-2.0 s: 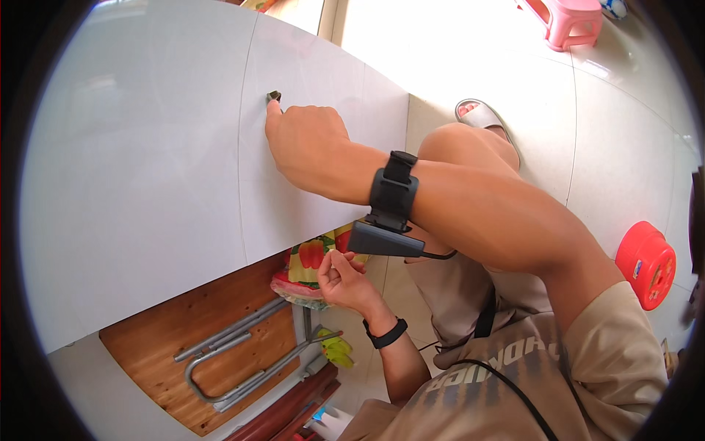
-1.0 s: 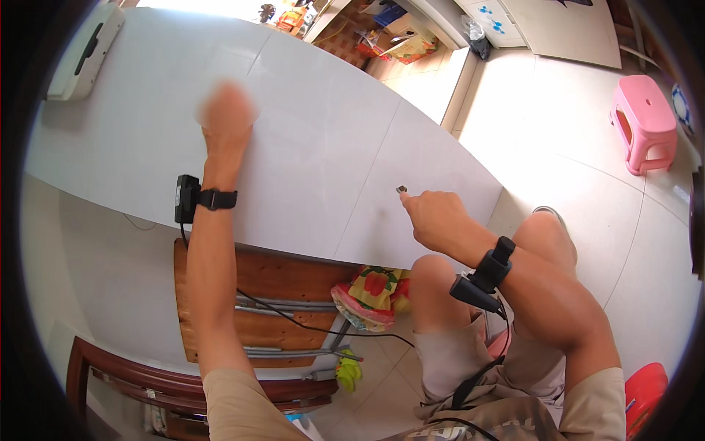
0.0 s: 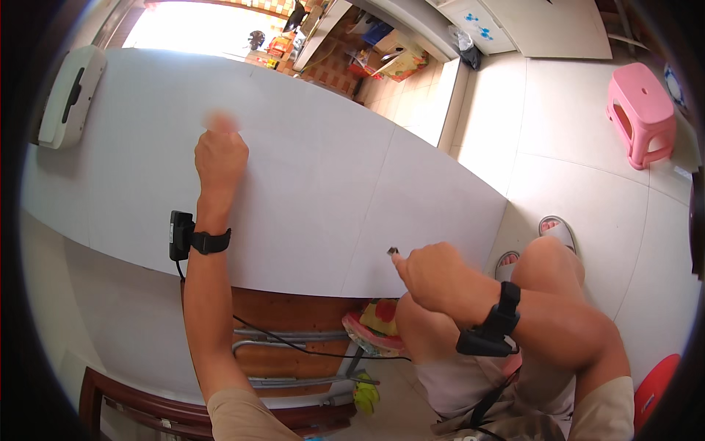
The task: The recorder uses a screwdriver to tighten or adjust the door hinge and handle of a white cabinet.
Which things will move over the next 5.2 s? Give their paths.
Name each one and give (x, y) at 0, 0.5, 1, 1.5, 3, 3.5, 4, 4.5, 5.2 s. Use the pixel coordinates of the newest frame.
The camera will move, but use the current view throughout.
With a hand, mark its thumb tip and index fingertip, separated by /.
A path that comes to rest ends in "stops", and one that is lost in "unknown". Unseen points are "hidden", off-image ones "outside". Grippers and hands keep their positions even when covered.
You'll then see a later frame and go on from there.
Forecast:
small dark long-handled brush: (392, 252) (386, 257) (384, 273) (382, 275) (395, 263) (393, 270) (392, 264) stops
left hand: (229, 129)/(227, 124) (242, 103)/(241, 96) (246, 152)/(248, 149) (252, 80)/(245, 76) (345, 181)/(346, 175) (327, 170)/(327, 165) (356, 152)/(356, 148) (351, 131)/(351, 128) (375, 185)/(377, 183)
right hand: (416, 274)/(402, 259) (409, 281)/(396, 263) (403, 292)/(394, 278) (400, 300)/(391, 283) (403, 294)/(404, 287) (405, 299)/(407, 295) (398, 293)/(400, 292) (404, 288)/(405, 285) (412, 291)/(412, 284)

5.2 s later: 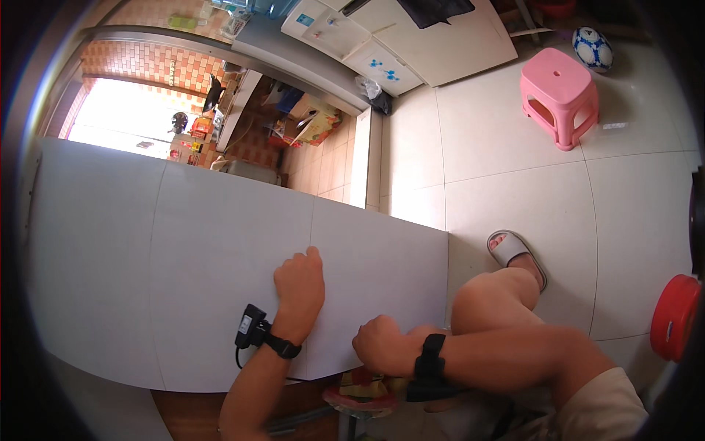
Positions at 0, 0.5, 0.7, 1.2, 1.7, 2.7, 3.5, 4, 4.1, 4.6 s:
small dark long-handled brush: (350, 335) (353, 338) (353, 306) (313, 336) (302, 329) (321, 324) (324, 354) (330, 369) (340, 365) (335, 374)
small white tissue wad: hidden hidden hidden (363, 380) (380, 378) (383, 381) (396, 381) (397, 382) (399, 384) (406, 382)
left hand: (305, 266)/(306, 264) (240, 278)/(245, 279) (310, 318)/(315, 315) (361, 381)/(358, 375) (377, 380)/(378, 374) (380, 383)/(379, 378) (395, 384)/(393, 379) (396, 385)/(392, 376) (398, 385)/(395, 377) (405, 381)/(403, 372)
right hand: (376, 357)/(374, 351) (371, 364)/(372, 360) (373, 342)/(366, 329) (360, 378)/(331, 341) (340, 354)/(318, 332) (336, 340)/(326, 319) (350, 374)/(341, 356) (352, 382)/(343, 367) (356, 376)/(348, 361) (352, 380)/(342, 366)

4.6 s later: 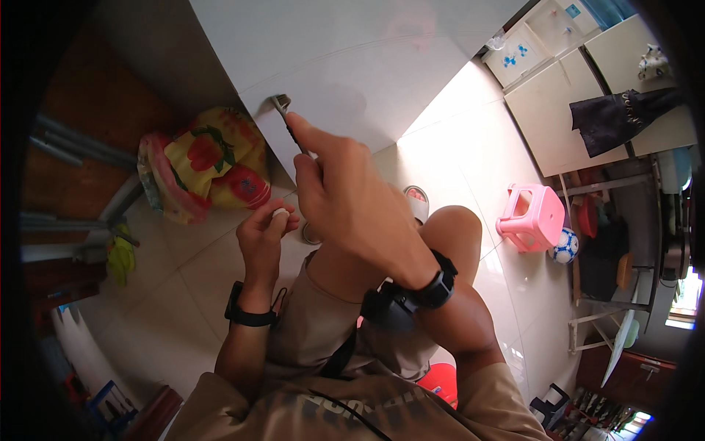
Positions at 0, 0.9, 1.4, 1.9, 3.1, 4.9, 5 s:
small dark long-handled brush: (290, 127) (363, 86) (353, 86) (352, 74) (354, 70) (434, 71) (424, 71)
small white tissue wad: (281, 213) (285, 207) hidden hidden (282, 190) (288, 182) (282, 180)
left hand: (285, 210)/(288, 198) (285, 205)/(287, 199) (281, 208)/(282, 201) (286, 207)/(287, 201) (276, 193)/(277, 185) (282, 181)/(282, 178) (279, 175)/(277, 175)
right hand: (313, 162)/(305, 127) (374, 116)/(371, 99) (371, 130)/(365, 106) (362, 114)/(357, 88) (352, 124)/(344, 102) (406, 105)/(410, 87) (403, 120)/(406, 98)

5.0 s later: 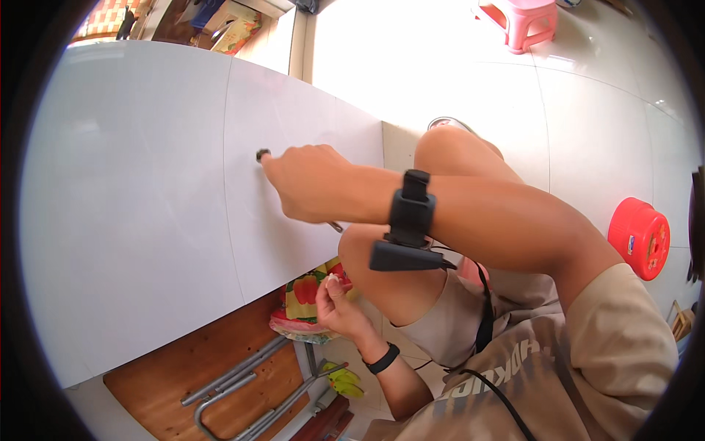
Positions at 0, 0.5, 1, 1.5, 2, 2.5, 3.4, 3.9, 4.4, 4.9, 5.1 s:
small dark long-handled brush: (262, 157) (300, 157) (296, 149) (296, 215) (300, 276) (266, 293) (243, 259) (257, 190) (244, 205) (235, 224) (245, 174)
small white tissue wad: (334, 277) (255, 183) (236, 113) hidden hidden hidden hidden hidden hidden hidden hidden
left hand: (326, 280)/(330, 276) (252, 188)/(244, 182) (234, 112)/(227, 112) (290, 256)/(284, 255) (377, 298)/(370, 292) (383, 297)/(375, 293) (382, 289)/(376, 286) (379, 283)/(376, 280) (377, 279)/(373, 276) (379, 286)/(377, 286) (378, 281)/(376, 280)
right hand: (302, 190)/(290, 171) (332, 208)/(322, 201) (326, 203)/(315, 196) (339, 232)/(328, 224) (345, 293)/(334, 278) (317, 313)/(296, 293) (301, 281)/(268, 249) (304, 240)/(278, 206) (293, 245)/(270, 209) (286, 269)/(263, 231) (292, 220)/(278, 196)

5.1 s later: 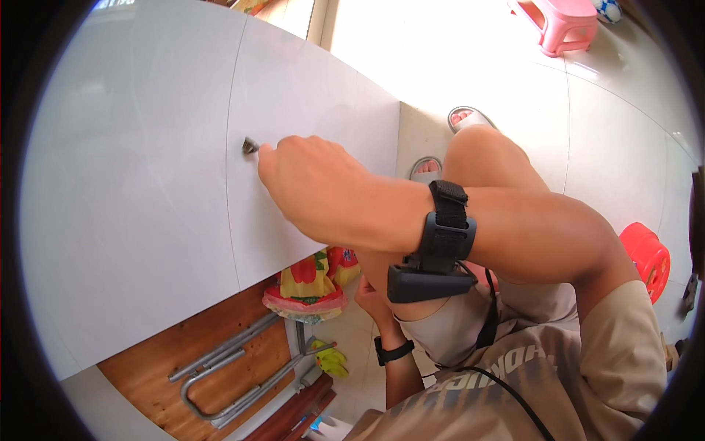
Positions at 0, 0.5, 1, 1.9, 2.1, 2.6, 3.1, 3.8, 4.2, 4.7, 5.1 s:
small dark long-handled brush: (252, 147) (244, 149) (230, 153) (256, 123) (251, 174) (235, 100) (269, 48) (272, 111) (256, 190) (289, 229) (286, 233)
left hand: (382, 269)/(380, 267) (381, 265)/(378, 262) (381, 270)/(378, 267) (376, 268)/(372, 263) (358, 269)/(360, 265) (235, 212)/(224, 207) (211, 88)/(208, 83) (293, 163)/(291, 160) (361, 231)/(356, 217) (398, 241)/(395, 242) (401, 254)/(398, 254)
right hand: (302, 203)/(288, 174) (299, 202)/(283, 176) (283, 226)/(265, 195) (284, 185)/(276, 163) (303, 229)/(289, 201) (264, 188)/(260, 155) (243, 138)/(254, 122) (294, 132)/(283, 120) (326, 218)/(293, 200) (327, 243)/(308, 229) (311, 235)/(291, 231)

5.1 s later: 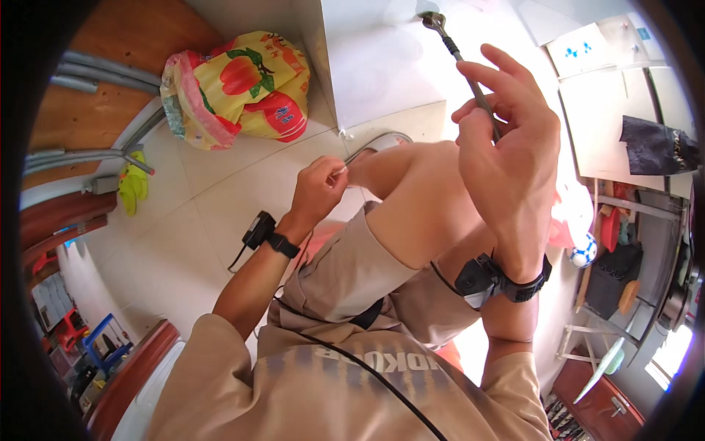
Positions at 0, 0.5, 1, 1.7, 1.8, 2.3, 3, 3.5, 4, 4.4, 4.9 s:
small dark long-handled brush: (463, 66) (500, 55) (547, 137) (484, 142) (479, 146) (441, 109) (425, 65) (402, 78) (421, 72) (452, 54) (468, 58)
small white tissue wad: (342, 171) (299, 167) (298, 232) (376, 140) (359, 154) hidden hidden (347, 110) (361, 74) (361, 99) (376, 111)
left hand: (345, 171)/(344, 168) (311, 163)/(316, 154) (307, 235)/(308, 195) (374, 144)/(381, 138) (354, 156)/(358, 152) (298, 177)/(305, 174) (317, 123)/(320, 118) (353, 120)/(347, 109) (373, 86)/(361, 69) (371, 106)/(363, 95) (389, 121)/(379, 119)
right hand: (487, 107)/(463, 72) (514, 113)/(499, 79) (556, 173)/(549, 142) (503, 166)/(489, 152) (498, 167)/(482, 154) (486, 134)/(465, 108) (461, 87)/(447, 69) (452, 119)/(429, 100) (465, 107)/(445, 89) (499, 97)/(482, 82) (503, 90)/(487, 72)

